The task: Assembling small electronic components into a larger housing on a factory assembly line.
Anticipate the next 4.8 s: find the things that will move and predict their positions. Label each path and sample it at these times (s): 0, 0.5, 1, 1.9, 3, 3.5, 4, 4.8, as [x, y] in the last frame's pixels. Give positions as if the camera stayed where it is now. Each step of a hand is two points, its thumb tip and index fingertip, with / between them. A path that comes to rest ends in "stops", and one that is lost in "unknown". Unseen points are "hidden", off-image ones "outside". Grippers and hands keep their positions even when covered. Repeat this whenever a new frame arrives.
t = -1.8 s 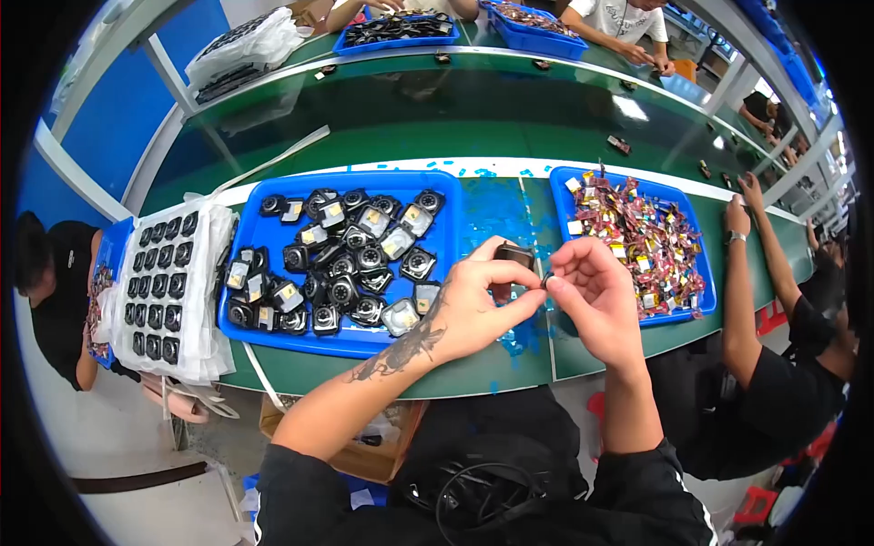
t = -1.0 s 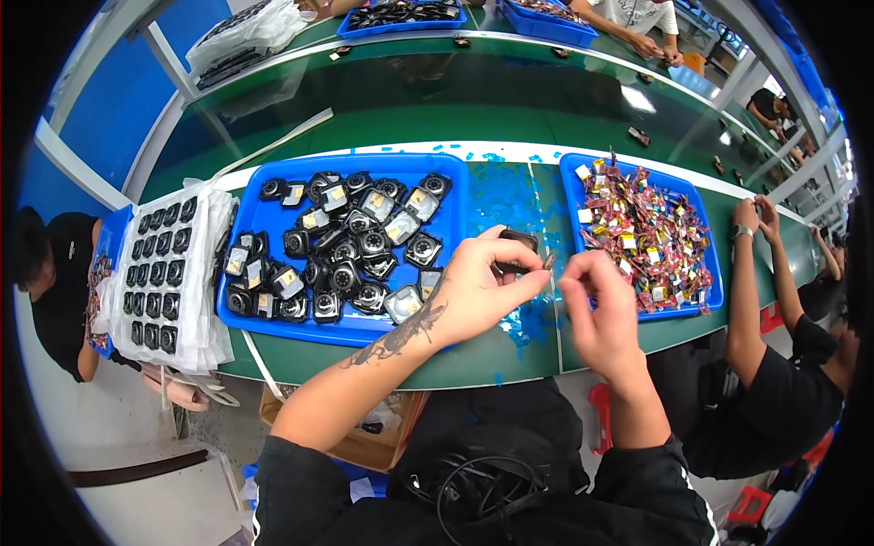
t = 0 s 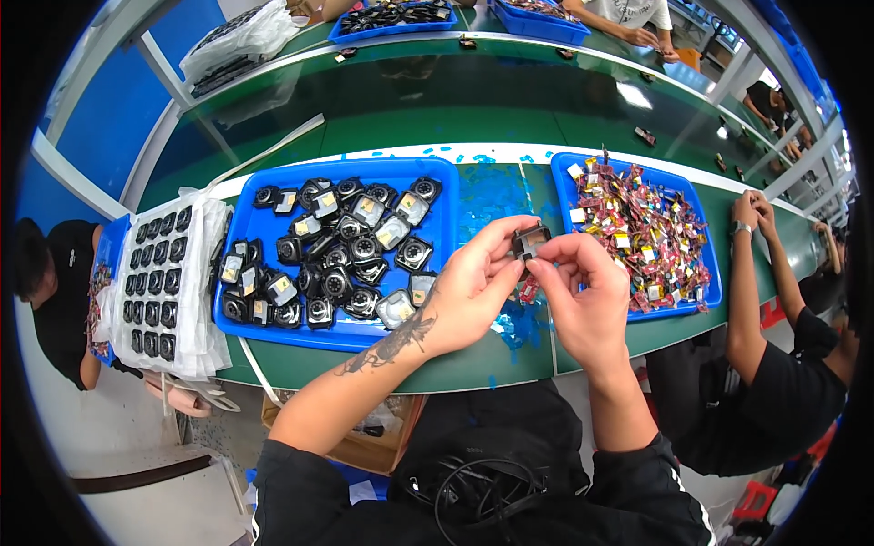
black plastic housing: [531, 242] [531, 238] [537, 241] [538, 251] [536, 253] [542, 271] [542, 260] [547, 269]
red circuit board with battery and wires: [527, 288] [525, 287] [529, 292] [523, 288] [555, 291] [558, 299] [545, 287] [544, 290]
left hand: [522, 264]/[532, 219] [527, 270]/[537, 222] [525, 274]/[537, 231] [517, 251]/[535, 232] [528, 291]/[544, 275] [528, 296]/[532, 287] [533, 288]/[551, 257] [534, 290]/[555, 248]
right hand: [540, 266]/[541, 252] [537, 256]/[539, 249] [533, 254]/[545, 255] [551, 252]/[547, 230] [566, 287]/[558, 277] [564, 294]/[564, 282] [552, 285]/[571, 259] [548, 281]/[568, 269]

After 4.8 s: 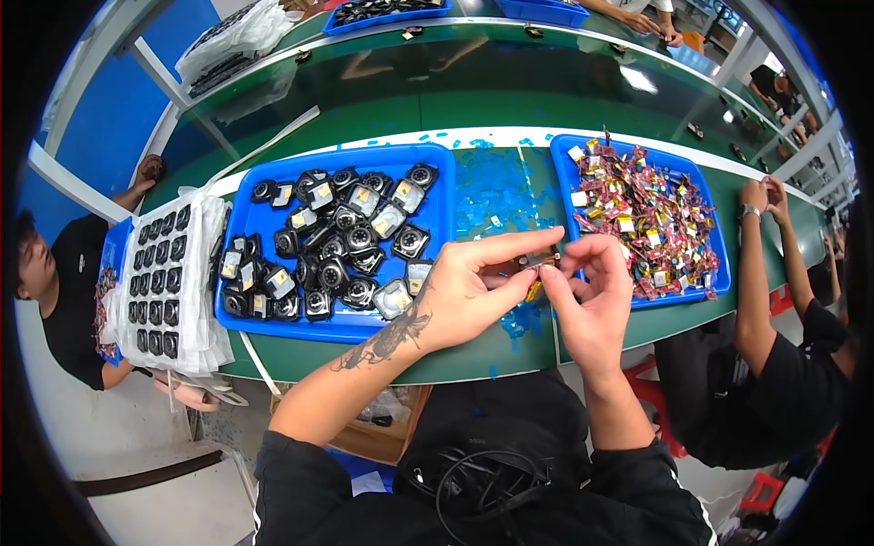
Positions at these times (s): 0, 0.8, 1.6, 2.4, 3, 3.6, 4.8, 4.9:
black plastic housing: [538, 255] [492, 192] hidden [589, 113] stops
red circuit board with battery and wires: [535, 277] [496, 225] hidden [598, 122] stops
black plastic housing: hidden hidden [380, 184] [441, 194] [434, 201] [440, 202] [484, 217] [480, 218]
left hand: [531, 277]/[551, 233] [489, 219]/[489, 180] [421, 203]/[405, 184] [439, 186]/[435, 172] [441, 186]/[436, 179] [448, 193]/[441, 185] [516, 259]/[523, 230] [514, 260]/[520, 229]
right hand: [545, 268]/[567, 255] [519, 210]/[520, 182] [462, 128]/[461, 124] [649, 178]/[649, 171] [675, 257]/[681, 254] [698, 232]/[698, 236] [674, 191]/[678, 208] [676, 185]/[678, 203]

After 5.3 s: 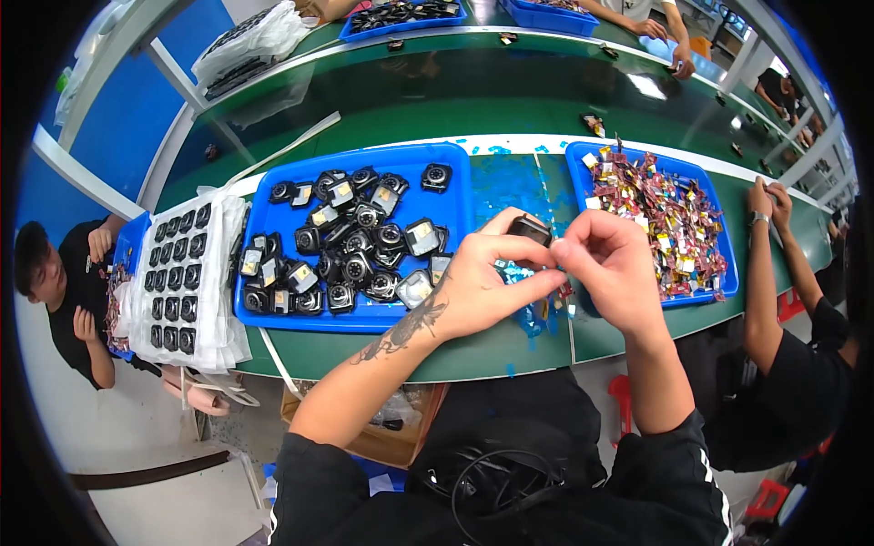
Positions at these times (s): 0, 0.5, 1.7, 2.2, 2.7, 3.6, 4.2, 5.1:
black plastic housing: [530, 232] [522, 231] [529, 244] [526, 220] [543, 221] [554, 238] [540, 233] [550, 252]
red circuit board with battery and wires: [563, 293] [550, 276] [545, 291] [528, 242] [540, 253] [534, 278] [550, 268] [544, 254]
left hand: [557, 289]/[554, 266] [549, 279]/[546, 267] [545, 262]/[555, 261] [522, 229]/[527, 195] [530, 245]/[538, 205] [531, 248]/[546, 216] [528, 261]/[554, 237] [549, 275]/[559, 246]
right hand: [557, 242]/[567, 256] [557, 250]/[565, 252] [561, 263]/[562, 253] [543, 239]/[551, 233] [547, 239]/[549, 230] [543, 249]/[583, 241] [564, 263]/[566, 245] [567, 264]/[588, 236]

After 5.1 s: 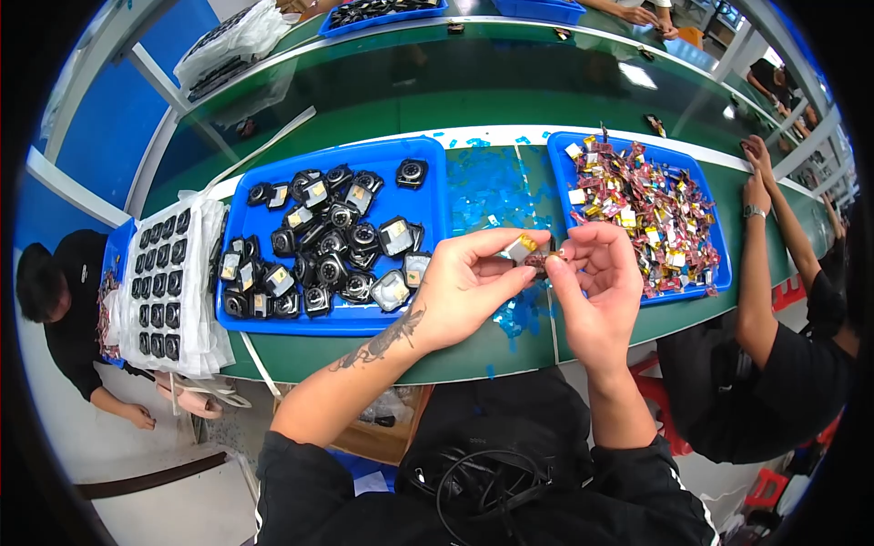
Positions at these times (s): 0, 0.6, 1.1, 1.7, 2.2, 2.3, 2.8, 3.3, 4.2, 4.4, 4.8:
black plastic housing: [533, 248] [536, 247] [529, 246] [442, 275] [279, 316] [263, 334] [250, 358] [269, 384] [322, 387] [322, 393] [316, 394]
red circuit board with battery and wires: [526, 251] [521, 250] [509, 251] [424, 293] [290, 340] [267, 355] [253, 376] [267, 398] [313, 403] [312, 409] [307, 410]
clear plastic container of small parts: hidden hidden hidden outside outside outside outside [299, 54] [329, 235] [323, 238] [323, 238]
left hand: [531, 273]/[542, 242] [526, 270]/[539, 226] [495, 255]/[489, 201] unknown
right hand: [551, 261]/[573, 231] [541, 262]/[568, 239] [535, 259]/[557, 220] [444, 297]/[454, 230] [290, 314]/[266, 263] [272, 342]/[248, 296] unknown

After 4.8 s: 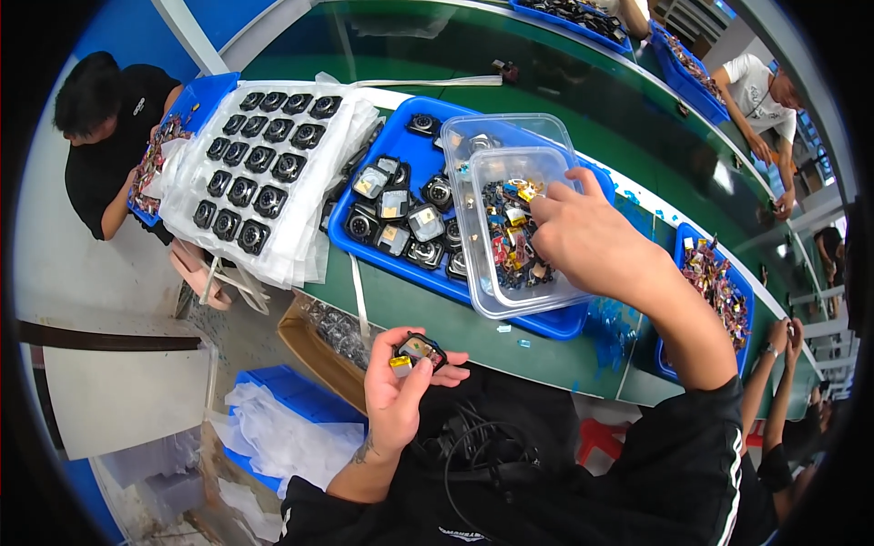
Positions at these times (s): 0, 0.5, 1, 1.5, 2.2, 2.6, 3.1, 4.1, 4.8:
black plastic housing: [419, 352] [424, 357] [429, 361] [434, 365] [442, 364] [461, 364] [461, 367] [458, 368] [530, 362]
red circuit board with battery and wires: [402, 364] [405, 368] [411, 373] [417, 377] [424, 376] [445, 377] [444, 378] [443, 379] [513, 376]
left hand: [424, 359]/[419, 332] [427, 363]/[422, 336] [434, 369]/[429, 339] [440, 371]/[435, 344] [447, 371]/[443, 342] [469, 376]/[466, 343] [469, 376]/[466, 347] [464, 374]/[460, 343] [539, 376]/[522, 325]
right hand: [558, 249]/[557, 252] [569, 250]/[565, 251] [561, 250]/[560, 251] [555, 256]/[551, 254] [566, 251]/[569, 249] [562, 253]/[566, 253] [569, 249]/[572, 250] [568, 246]/[570, 247] [585, 356]/[591, 355]

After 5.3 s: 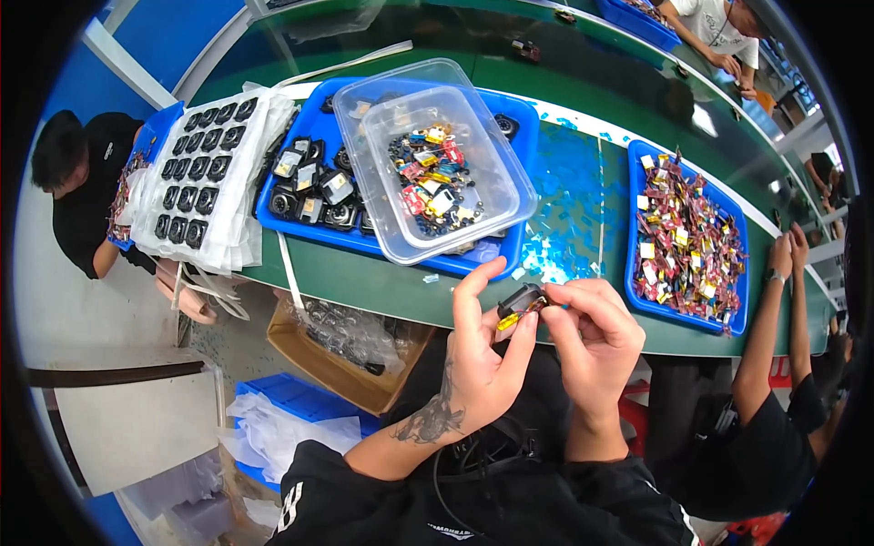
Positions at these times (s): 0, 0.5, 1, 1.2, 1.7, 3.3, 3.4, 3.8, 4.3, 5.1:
black plastic housing: [520, 303] [536, 300] [544, 312] [539, 308] [535, 311] [554, 332] [555, 332] [551, 338] [553, 338] [545, 332]
red circuit board with battery and wires: [509, 322] [531, 325] [535, 333] [527, 329] [525, 330] [551, 351] [552, 351] [551, 354] [551, 354] [544, 348]
left hand: [529, 319]/[492, 258] [547, 333]/[511, 257] [558, 341]/[549, 276] [551, 334]/[540, 272] [546, 334]/[533, 272] [558, 350]/[530, 281] [558, 350]/[531, 282] [559, 352]/[528, 283] [556, 351]/[524, 277] [553, 350]/[519, 275]
right hand: [547, 311]/[553, 289] [560, 301]/[570, 293] [571, 305]/[580, 301] [568, 315]/[577, 311] [580, 321]/[573, 306] [580, 332]/[597, 320] [581, 332]/[599, 320] [590, 335]/[603, 312] [587, 338]/[605, 308] [576, 338]/[593, 304]

